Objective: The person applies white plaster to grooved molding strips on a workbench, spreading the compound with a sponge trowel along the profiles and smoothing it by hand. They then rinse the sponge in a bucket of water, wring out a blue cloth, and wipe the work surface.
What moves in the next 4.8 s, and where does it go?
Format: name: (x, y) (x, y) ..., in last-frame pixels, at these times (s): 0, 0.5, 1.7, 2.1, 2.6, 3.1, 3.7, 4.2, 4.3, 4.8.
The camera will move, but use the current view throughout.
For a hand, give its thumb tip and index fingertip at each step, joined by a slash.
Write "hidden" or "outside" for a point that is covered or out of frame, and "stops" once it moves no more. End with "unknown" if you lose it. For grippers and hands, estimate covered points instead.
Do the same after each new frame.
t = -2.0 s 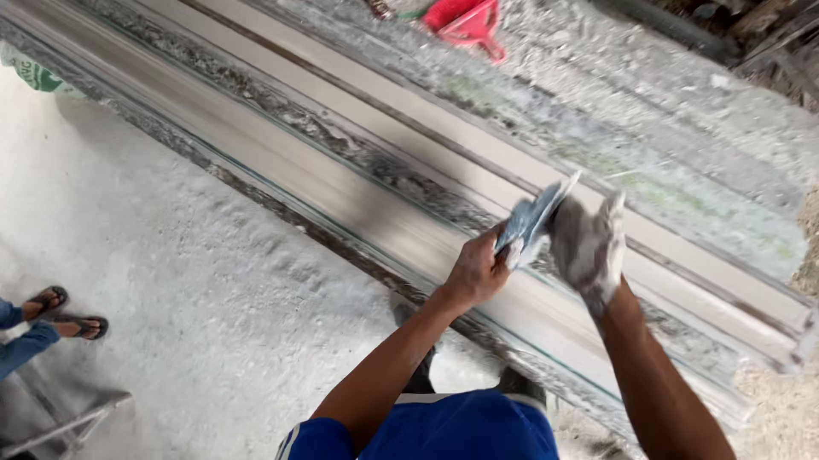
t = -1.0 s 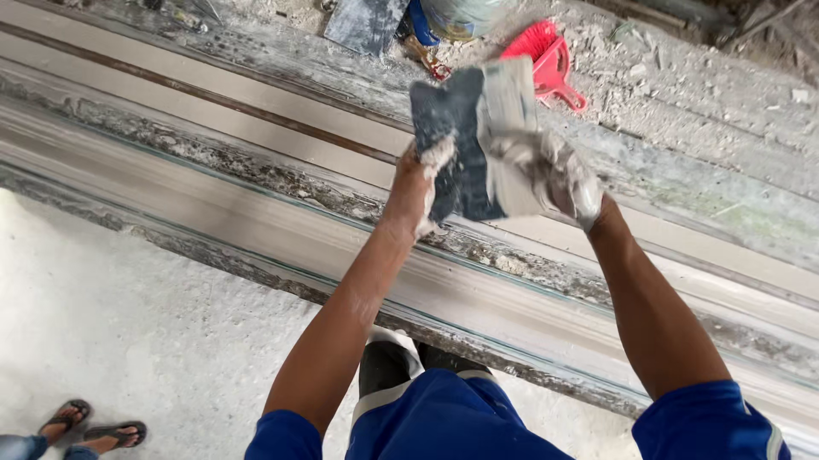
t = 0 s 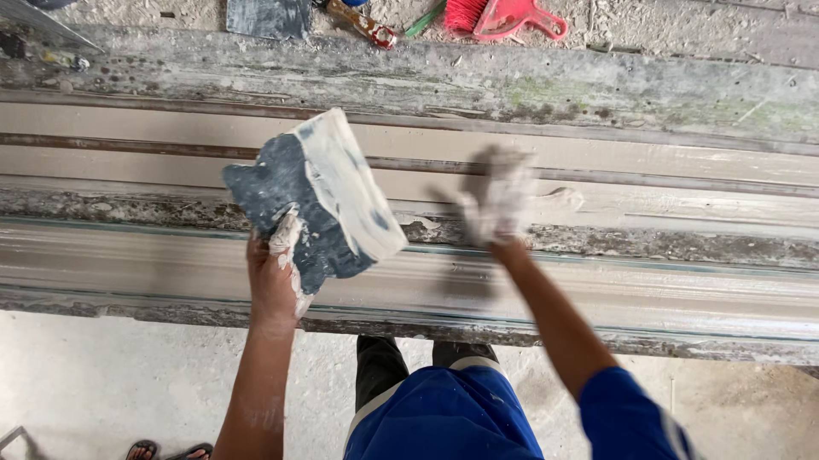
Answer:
blue-gray plaster scraper plate: (316, 198) (330, 197) (356, 114) (249, 177) (210, 273) (57, 338) outside outside outside outside
left hand: (287, 227)/(287, 206) (315, 228)/(316, 217) (321, 136)/(327, 121) (219, 208)/(214, 183) (181, 300)/(179, 283) (60, 368)/(51, 353) outside outside outside outside
right hand: (435, 192)/(498, 143) (415, 160)/(359, 156) (480, 194)/(436, 205) (404, 207)/(430, 162) (355, 232)/(383, 182) (393, 213)/(411, 183) outside outside outside (52, 186)/(52, 169)

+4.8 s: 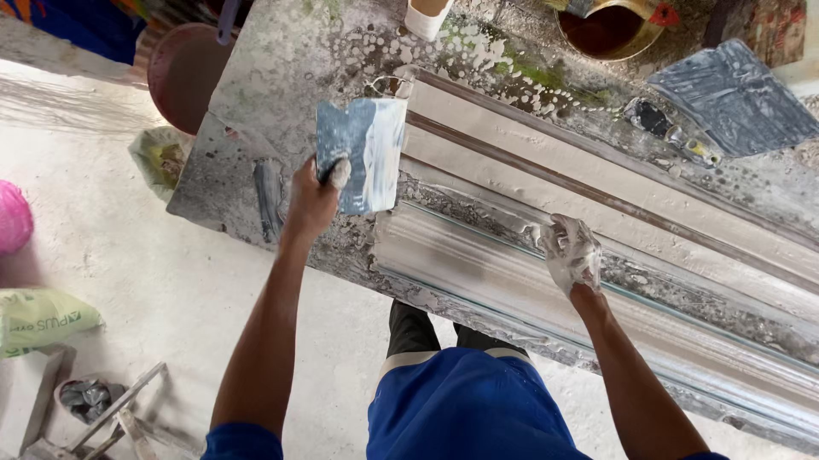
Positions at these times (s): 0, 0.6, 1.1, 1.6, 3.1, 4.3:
blue-gray plaster scraper plate: (361, 155) (400, 137) (477, 166) (568, 208) (368, 214) (386, 190)
long two-channel plaster mold: (755, 268) (755, 268) (755, 268) (755, 268) (753, 241) (800, 271)
left hand: (348, 160)/(339, 153) (387, 138)/(387, 130) (465, 171)/(462, 165) (557, 208)/(556, 201) (353, 217)/(347, 209) (376, 198)/(354, 190)
right hand: (547, 228)/(557, 215) (508, 233)/(511, 226) (505, 229)/(556, 195) (598, 255)/(652, 214) (649, 248)/(609, 234) (575, 263)/(572, 245)

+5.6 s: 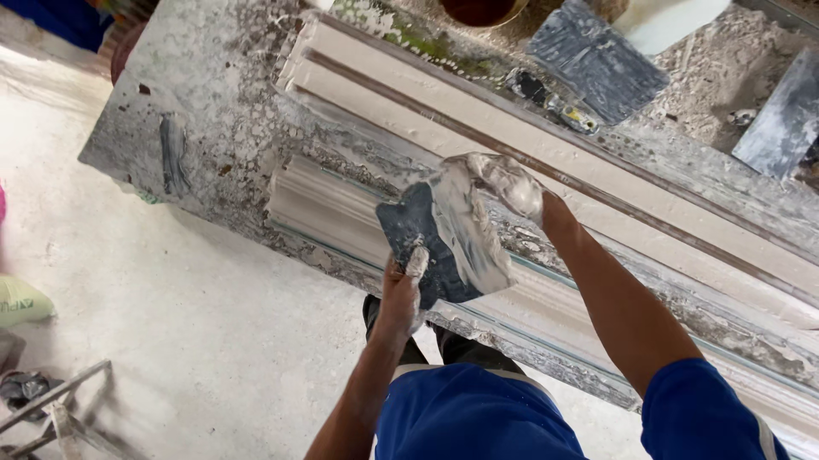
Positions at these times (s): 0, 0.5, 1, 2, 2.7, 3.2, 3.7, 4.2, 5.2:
blue-gray plaster scraper plate: (445, 239) (457, 186) (465, 180) (395, 216) (363, 260) (411, 191) (553, 235) (606, 268) outside
long two-channel plaster mold: (736, 264) (736, 264) (736, 264) (736, 264) (707, 268) (717, 267) stops
left hand: (422, 253)/(421, 236) (436, 205)/(435, 186) (444, 201)/(442, 186) (376, 232)/(376, 216) (345, 281)/(344, 262) (388, 203)/(390, 187) (519, 250)/(526, 237) (585, 248)/(597, 244) outside
right hand: (481, 170)/(468, 164) (510, 183)/(522, 156) (594, 253)/(550, 206) (527, 141)/(544, 115) (488, 138)/(529, 113) (502, 206)/(462, 221) (626, 262)/(594, 225) outside/(815, 212) outside

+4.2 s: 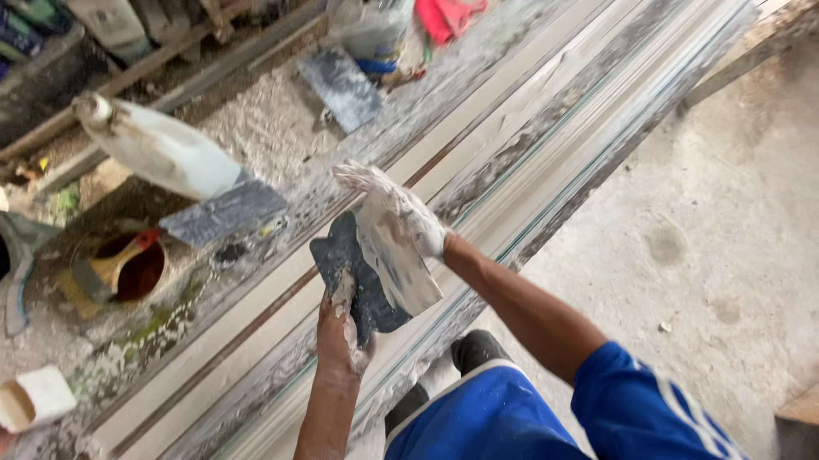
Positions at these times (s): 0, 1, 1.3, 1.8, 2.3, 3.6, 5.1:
blue-gray plaster scraper plate: (374, 271) (570, 123) (536, 80) (551, 68) (613, 42) outside (600, 120)
left hand: (348, 285)/(355, 269) (557, 126)/(551, 129) (529, 86)/(518, 87) (550, 73)/(540, 76) (626, 44)/(610, 52) outside (619, 131)/(595, 140)
right hand: (393, 188)/(348, 166) (669, 112)/(647, 141) (674, 69)/(643, 92) outside/(685, 14) outside outside (625, 38)/(619, 5)

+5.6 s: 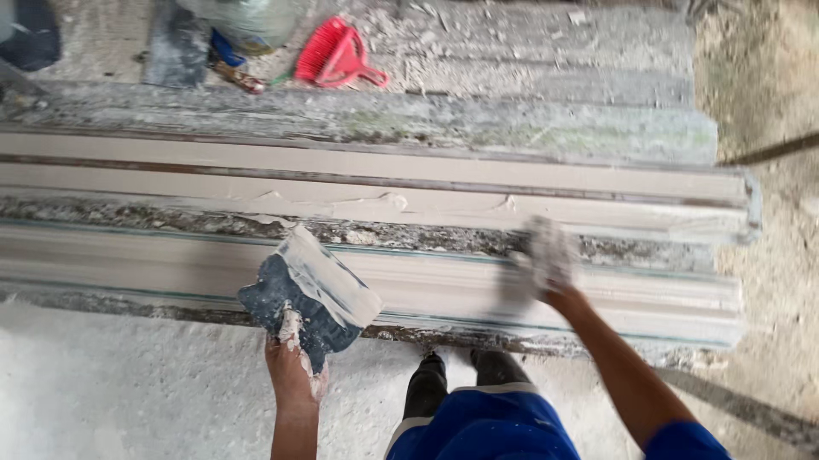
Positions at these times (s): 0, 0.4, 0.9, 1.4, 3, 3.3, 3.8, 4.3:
blue-gray plaster scraper plate: (310, 295) (328, 325) (138, 381) outside outside outside (105, 159) (267, 158)
left hand: (291, 315)/(289, 299) (314, 358)/(317, 340) (124, 405)/(133, 384) outside outside outside (99, 173)/(96, 157) (268, 176)/(255, 159)
right hand: (511, 255)/(526, 217) (574, 221)/(568, 221) (274, 232)/(271, 232) (96, 240)/(98, 243) outside outside (127, 148)/(108, 156) (277, 184)/(270, 173)

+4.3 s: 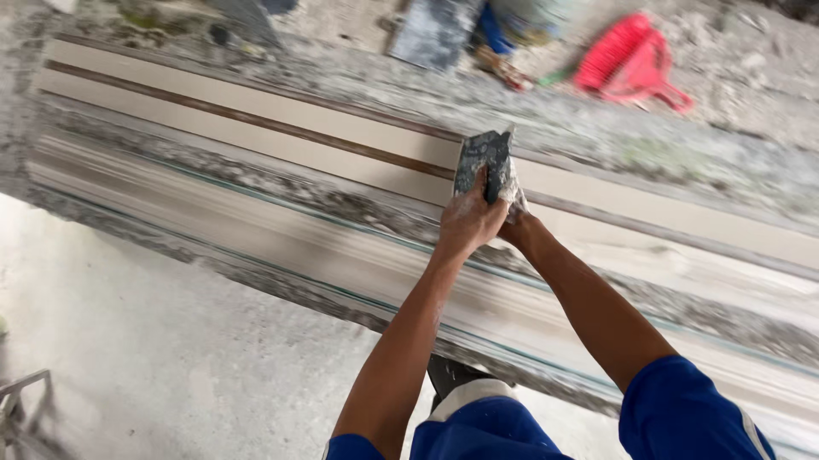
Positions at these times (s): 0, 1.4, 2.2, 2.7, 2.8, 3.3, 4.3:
blue-gray plaster scraper plate: (485, 166) outside outside (774, 270) (763, 249) (689, 281) (675, 308)
left hand: (506, 194)/(478, 166) outside outside (777, 308)/(764, 284) (758, 310)/(757, 277) (648, 318)/(686, 307) (674, 339)/(680, 314)
right hand: (477, 194)/(468, 179) outside outside outside outside (700, 334)/(710, 281) (690, 335)/(671, 291)

